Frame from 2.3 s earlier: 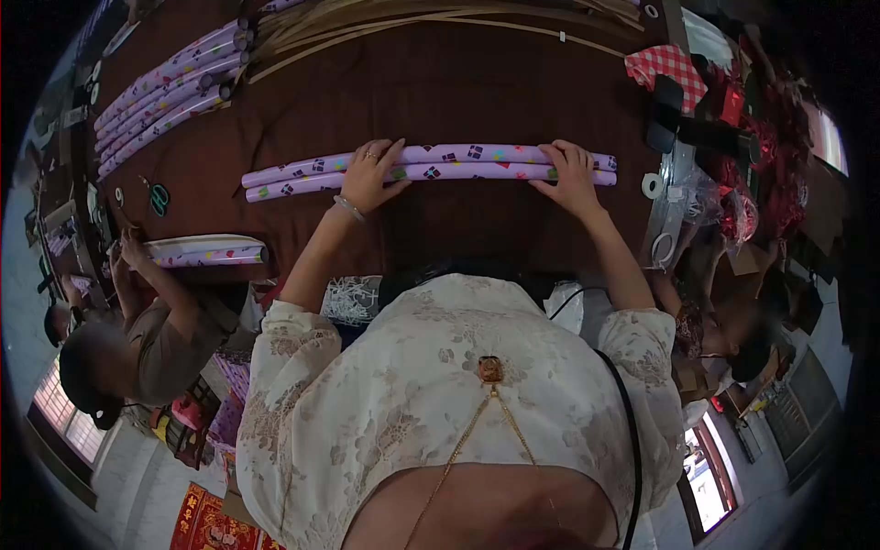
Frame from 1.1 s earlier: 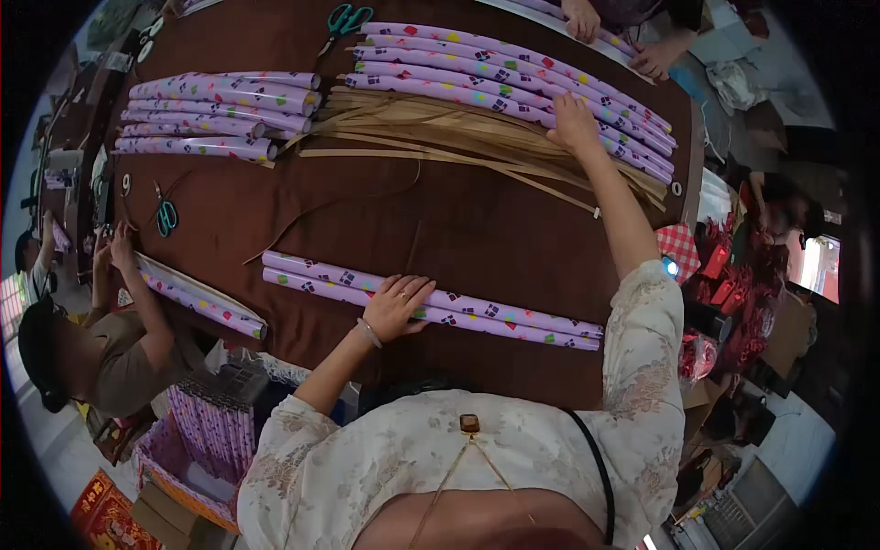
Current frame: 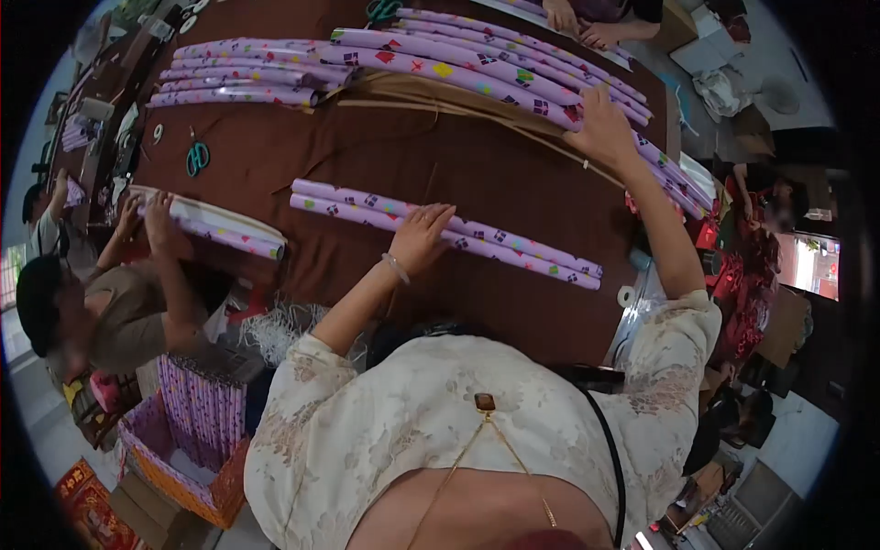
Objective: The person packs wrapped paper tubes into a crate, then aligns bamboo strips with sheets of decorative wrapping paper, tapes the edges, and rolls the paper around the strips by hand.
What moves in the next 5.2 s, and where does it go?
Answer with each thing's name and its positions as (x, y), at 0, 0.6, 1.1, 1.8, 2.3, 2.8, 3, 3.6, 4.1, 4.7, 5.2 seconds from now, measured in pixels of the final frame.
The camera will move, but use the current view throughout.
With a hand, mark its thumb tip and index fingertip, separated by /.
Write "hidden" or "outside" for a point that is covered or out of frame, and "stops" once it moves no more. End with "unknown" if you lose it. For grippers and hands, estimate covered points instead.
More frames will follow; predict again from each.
pair of purple wrapping paper tubes: (529, 91) (501, 254) (440, 166) (426, 243) (456, 248) (453, 259) (453, 256) stops
pair of purple wrapping paper tubes: (529, 58) (529, 58) (529, 58) (529, 58) (529, 58) (529, 58) (529, 58) (524, 61) (556, 57) (602, 212) (469, 247)
left hand: (449, 241)/(454, 209) (442, 305)/(453, 272) (436, 255)/(437, 226) (505, 331)/(509, 316) (410, 253)/(415, 193) (406, 263)/(397, 203) (404, 262)/(408, 201) (402, 263)/(411, 202) (404, 262)/(409, 199) (358, 199)/(355, 179) (536, 298)/(539, 272)
right hand: (571, 128)/(585, 92) (535, 245)/(515, 218) (494, 209)/(526, 150) (485, 279)/(474, 241) (490, 271)/(483, 240) (497, 226)/(506, 194) (499, 232)/(500, 209) (554, 85)/(556, 59) (578, 82)/(584, 57) (687, 170)/(692, 147) (480, 209)/(480, 178)

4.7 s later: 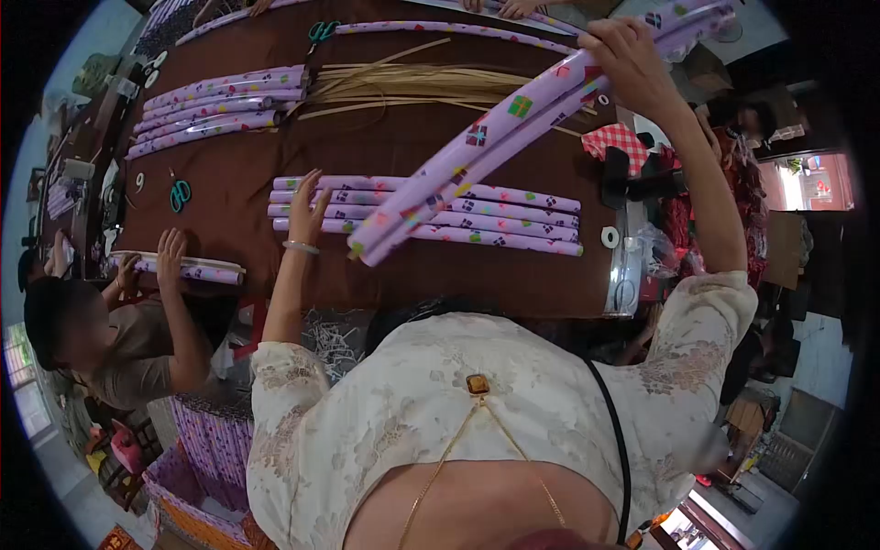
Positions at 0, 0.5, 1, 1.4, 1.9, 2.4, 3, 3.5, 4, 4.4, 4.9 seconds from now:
pair of purple wrapping paper tubes: (529, 117) (404, 147) (387, 148) (405, 150) (407, 168) (411, 169) (423, 174) (421, 175) (419, 165) stops
purple wrapping paper tube: (474, 29) (474, 29) (474, 29) (474, 29) (474, 29) (474, 29) (474, 29) (470, 17) (510, 84) (454, 166) (396, 251)
left hand: (326, 188)/(321, 172) (495, 213)/(492, 190) (480, 204)/(469, 190) (358, 153)/(357, 135) (355, 161)/(356, 152) (354, 153)/(351, 148) (353, 158)/(351, 150) (355, 159)/(351, 149) (361, 133)/(343, 116) (496, 193)/(468, 165) (435, 273)/(425, 264)
right hand: (598, 63)/(584, 34) (401, 116)/(371, 63) (420, 173)/(404, 134) (442, 173)/(425, 140) (439, 165)/(433, 153) (406, 159)/(408, 152) (534, 87)/(533, 81) (491, 35)/(487, 24) (561, 108)/(556, 86) (477, 161)/(501, 109) (437, 256)/(428, 238)

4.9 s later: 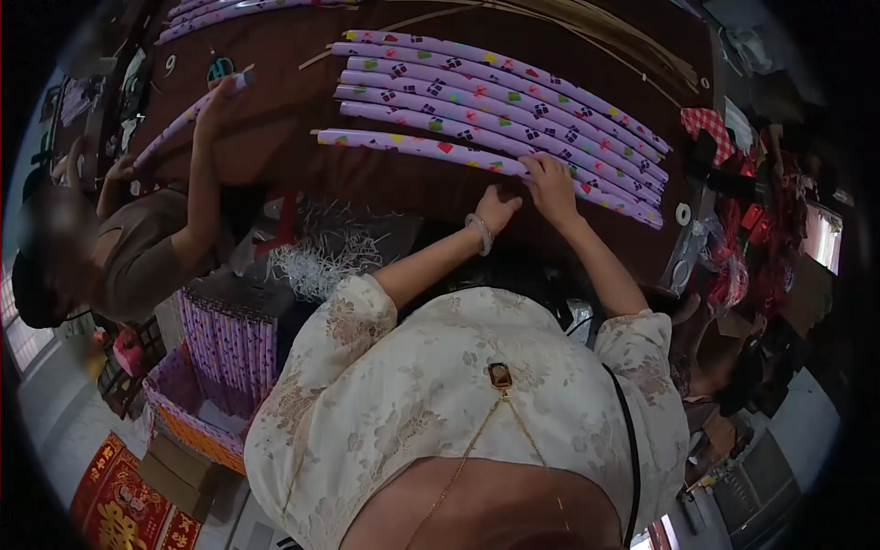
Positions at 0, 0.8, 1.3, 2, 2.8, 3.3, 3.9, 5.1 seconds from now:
bundle of purple wrapping paper tubes: (506, 107) (504, 126) (483, 133) (682, 9) (253, 278) (261, 320) (239, 353) (265, 347)
left hand: (521, 196)/(507, 184) (510, 143)/(499, 151) (528, 162)/(523, 152) (637, 189)/(592, 61) (265, 351)/(245, 325) (244, 354)/(244, 339) (224, 379)/(224, 372) (244, 387)/(258, 397)
right hand: (528, 179)/(524, 158) (537, 120)/(533, 101) (553, 174)/(530, 138) (583, 143)/(579, 75) (310, 336)/(243, 283) (256, 361)/(248, 341) (221, 378)/(216, 358) (215, 300)/(227, 292)

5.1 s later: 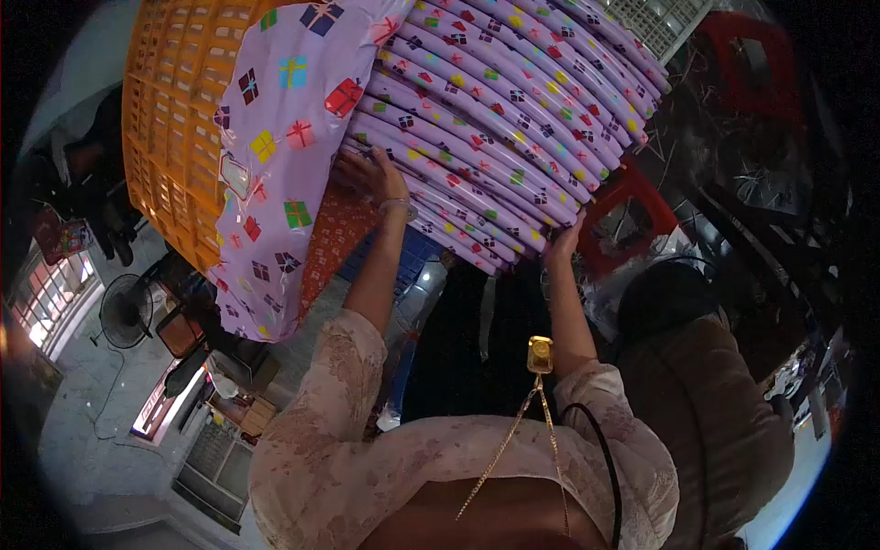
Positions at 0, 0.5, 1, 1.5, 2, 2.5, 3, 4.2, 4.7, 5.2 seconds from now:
bundle of purple wrapping paper tubes: (447, 206) (443, 200) (453, 190) (433, 175) (429, 182) (423, 179) (423, 179) (423, 179) hidden hidden
left hand: (374, 148)/(340, 159) (389, 136)/(344, 132) (412, 97)/(365, 94) (406, 77)/(375, 62) (396, 87)/(357, 71) (442, 336)/(441, 315) (466, 217)/(453, 191) unknown
right hand: (585, 212)/(575, 206) (571, 224)/(551, 217) (567, 225)/(588, 223) (574, 197)/(596, 198) (595, 229)/(589, 224) (563, 302)/(552, 295) (530, 344)/(522, 342) (557, 213)/(614, 212) (535, 396)/(542, 388) (476, 454)/(482, 449)

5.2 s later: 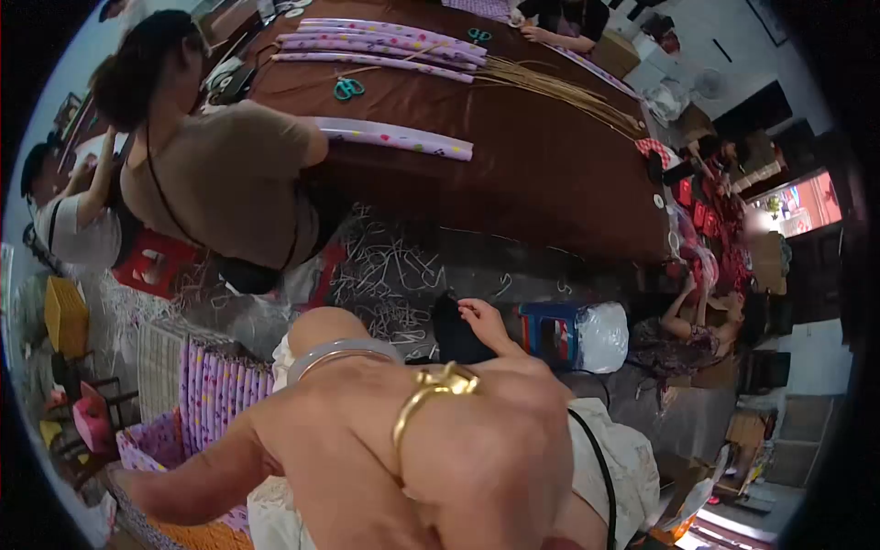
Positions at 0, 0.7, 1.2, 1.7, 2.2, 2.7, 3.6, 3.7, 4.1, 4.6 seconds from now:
purple wrapping paper tube: (374, 60) (374, 60) (374, 60) (374, 60) (374, 60) (369, 68) (432, 58) (432, 58) (410, 89) (380, 84)
purple wrapping paper tube: hidden (416, 15) (416, 15) (416, 15) (416, 15) (416, 15) (416, 15) (416, 15) (416, 15) (394, 12)
left hand: (230, 458)/(317, 530) (731, 92)/(728, 121) (719, 97)/(728, 89) (667, 79)/(675, 78) (598, 51)/(607, 59) (409, 80)/(406, 85) (449, 57)/(441, 58) (452, 59)/(447, 59) (433, 70)/(430, 73) (416, 74)/(412, 75)
right hand: (463, 310)/(459, 303) (568, 215)/(564, 212) (546, 133)/(542, 130) (504, 134)/(500, 132) (463, 92)/(460, 93) (443, 87)/(441, 74) (518, 89)/(515, 74) (522, 93)/(520, 78) (487, 62)/(486, 58) (455, 34)/(453, 30)

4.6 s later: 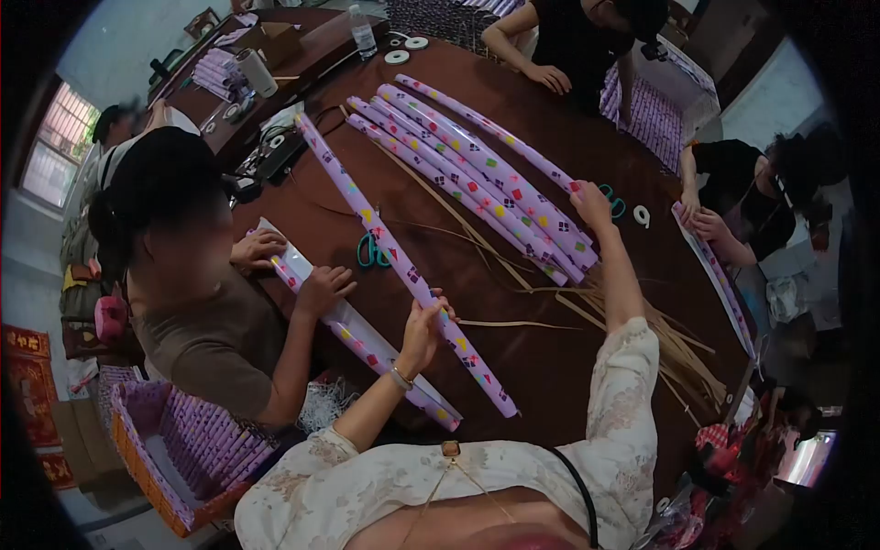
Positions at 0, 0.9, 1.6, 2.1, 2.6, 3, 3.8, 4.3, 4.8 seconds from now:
purple wrapping paper tube: (406, 268) (501, 361) (299, 428) (192, 472) (180, 473) (165, 471) (162, 437) (188, 426) (209, 434)
purple wrapping paper tube: (492, 129) (548, 443) (301, 493) (184, 496) (172, 488) (127, 434) (155, 450) (170, 435) (190, 438)
left hand: (438, 301)/(440, 292) (545, 447)/(537, 420) outside/(367, 544) (215, 536)/(201, 518) (190, 514)/(180, 502) (172, 492)/(163, 485) (203, 476)/(197, 465) (191, 449)/(187, 436) (215, 441)/(215, 433)
right hand: (573, 195)/(576, 184) (568, 491)/(586, 482) (451, 516)/(461, 509) (300, 532)/(292, 519) (258, 518)/(252, 503) (169, 479)/(157, 475) (105, 451)/(108, 460) (265, 467)/(256, 449) (262, 444)/(261, 435)

